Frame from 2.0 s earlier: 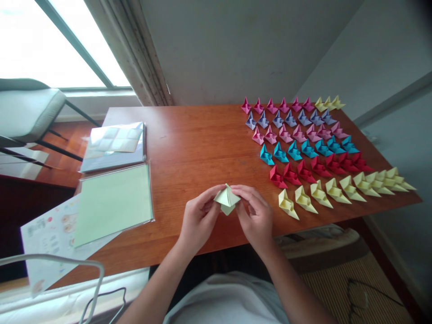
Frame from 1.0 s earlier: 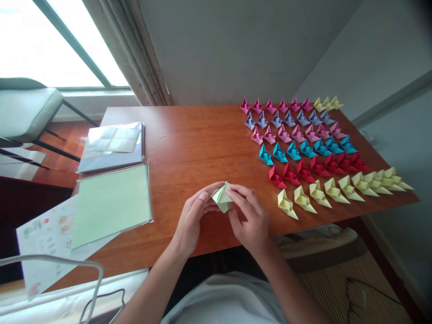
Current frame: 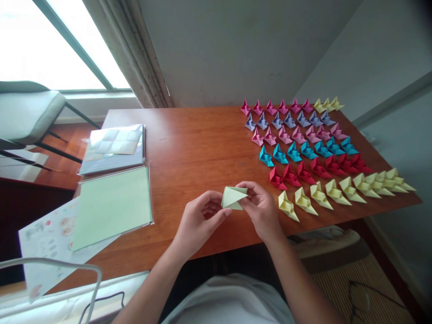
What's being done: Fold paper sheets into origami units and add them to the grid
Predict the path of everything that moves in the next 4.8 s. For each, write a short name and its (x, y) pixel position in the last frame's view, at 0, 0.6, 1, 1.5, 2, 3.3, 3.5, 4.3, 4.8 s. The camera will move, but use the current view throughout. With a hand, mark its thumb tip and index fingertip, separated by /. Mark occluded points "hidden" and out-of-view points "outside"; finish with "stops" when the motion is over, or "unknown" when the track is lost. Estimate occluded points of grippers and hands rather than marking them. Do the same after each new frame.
light green folded origami paper: (234, 198) (234, 203) (234, 204) (225, 188) (227, 193) (231, 202) (230, 203) (229, 203) (230, 199)
left hand: (232, 211)/(227, 205) (231, 209)/(227, 210) (232, 210)/(228, 212) (223, 197)/(219, 197) (230, 202)/(226, 204) (234, 202)/(230, 214) (229, 200)/(228, 213) (233, 203)/(230, 212) (239, 209)/(231, 215)
right hand: (235, 196)/(236, 189) (231, 193)/(229, 192) (227, 192)/(228, 197) (250, 181)/(242, 180) (235, 189)/(232, 196) (233, 188)/(233, 195) (232, 190)/(233, 197) (232, 188)/(230, 196) (232, 186)/(232, 193)

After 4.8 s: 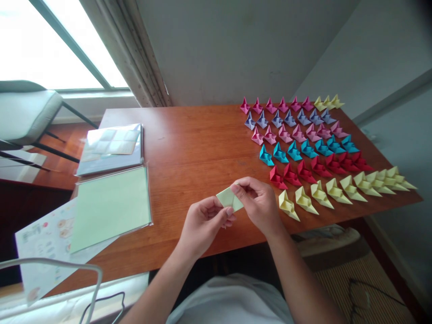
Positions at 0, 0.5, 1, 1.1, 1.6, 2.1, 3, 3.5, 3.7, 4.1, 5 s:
light green folded origami paper: (229, 200) (228, 204) (224, 204) stops
left hand: (239, 209)/(231, 216) (226, 200)/(226, 204) (222, 198)/(224, 199) (221, 199)/(222, 201) (216, 204)/(219, 197) (221, 214)/(226, 213) (223, 218)/(227, 214) (218, 213)/(225, 211) (216, 214)/(224, 211) (217, 218)/(223, 211) (219, 212)/(226, 207)
right hand: (232, 186)/(232, 193) (229, 190)/(227, 196) (228, 195)/(227, 201) (227, 197)/(227, 203) (224, 196)/(223, 201) (230, 196)/(227, 197) (230, 215)/(229, 209) (232, 210)/(227, 207) stops

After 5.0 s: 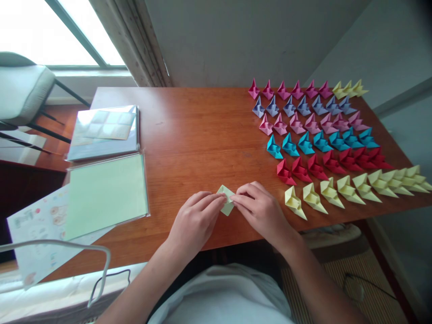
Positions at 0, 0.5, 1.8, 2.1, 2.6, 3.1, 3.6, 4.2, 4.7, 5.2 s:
left hand: (220, 206)/(228, 201) (218, 204)/(222, 194) (220, 199)/(221, 196) (219, 197)/(220, 194) (218, 196)/(220, 193) (217, 195)/(220, 190) (217, 198)/(222, 193) (221, 215)/(228, 200) (234, 229)/(228, 201) (227, 227)/(223, 202)
right hand: (235, 201)/(229, 202) (227, 202)/(222, 204) (229, 200)/(227, 201) (236, 197)/(235, 202) (231, 193)/(238, 202) (228, 190)/(231, 195) (228, 190)/(231, 195) (236, 204)/(226, 194) (246, 210)/(239, 196) (242, 213)/(232, 197)

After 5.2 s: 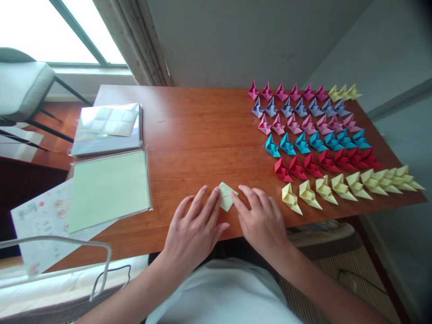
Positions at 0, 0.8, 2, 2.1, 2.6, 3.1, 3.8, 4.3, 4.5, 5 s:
light green folded origami paper: (227, 196) (230, 193) (225, 187) (226, 186) (226, 196) (229, 195) (226, 190) (226, 190) (225, 188) (224, 185)
left hand: (226, 221)/(222, 197) (220, 194)/(222, 189) (227, 192)/(225, 192) (230, 192)/(225, 191) (234, 202)/(227, 203) (224, 194)/(223, 207) (215, 194)/(225, 192) (220, 199)/(223, 197) (220, 197)/(222, 195) (218, 187)/(219, 187)
right hand: (241, 208)/(231, 193) (239, 196)/(234, 191) (231, 196)/(231, 190) (229, 197)/(228, 195) (232, 202)/(231, 206) (234, 200)/(233, 204) (235, 192)/(228, 193) (234, 197)/(227, 196) (235, 195)/(228, 195) (231, 186)/(230, 188)

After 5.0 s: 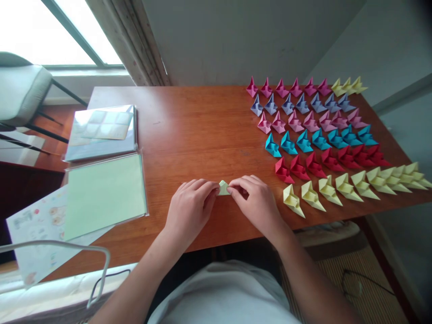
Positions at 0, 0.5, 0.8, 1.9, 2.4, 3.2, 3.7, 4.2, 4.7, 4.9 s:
left hand: (216, 190)/(218, 190) (213, 193)/(215, 196) (213, 193)/(213, 195) (212, 193)/(214, 196) (211, 192)/(212, 194) (221, 190)/(221, 193) (219, 186)/(220, 186) (219, 184)/(220, 184) (219, 185)/(223, 182) (220, 185)/(227, 181)

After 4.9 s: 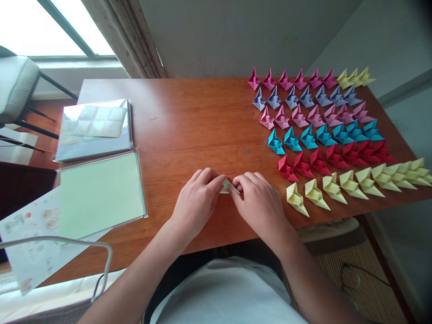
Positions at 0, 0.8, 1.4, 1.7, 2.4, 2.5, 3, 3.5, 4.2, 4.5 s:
light green folded origami paper: (226, 186) (228, 187) (230, 188) (228, 188) (228, 186) (227, 186) (226, 186) (222, 187) (227, 180) (222, 176)
left hand: (221, 185)/(228, 180) (220, 188)/(228, 179) (220, 187)/(228, 177) (221, 187)/(228, 177) (220, 185)/(227, 176) (217, 184)/(226, 177) (216, 185)/(220, 175) (218, 191)/(222, 183) (227, 184)/(226, 190) (222, 181)/(222, 183)
right hand: (231, 188)/(235, 190) (232, 201)/(221, 194) (252, 208)/(241, 194) (244, 203)/(232, 190) (242, 201)/(231, 190) (243, 201)/(231, 190) (239, 195)/(231, 189) (235, 191)/(231, 194) (234, 174)/(235, 162) (228, 180)/(227, 186)

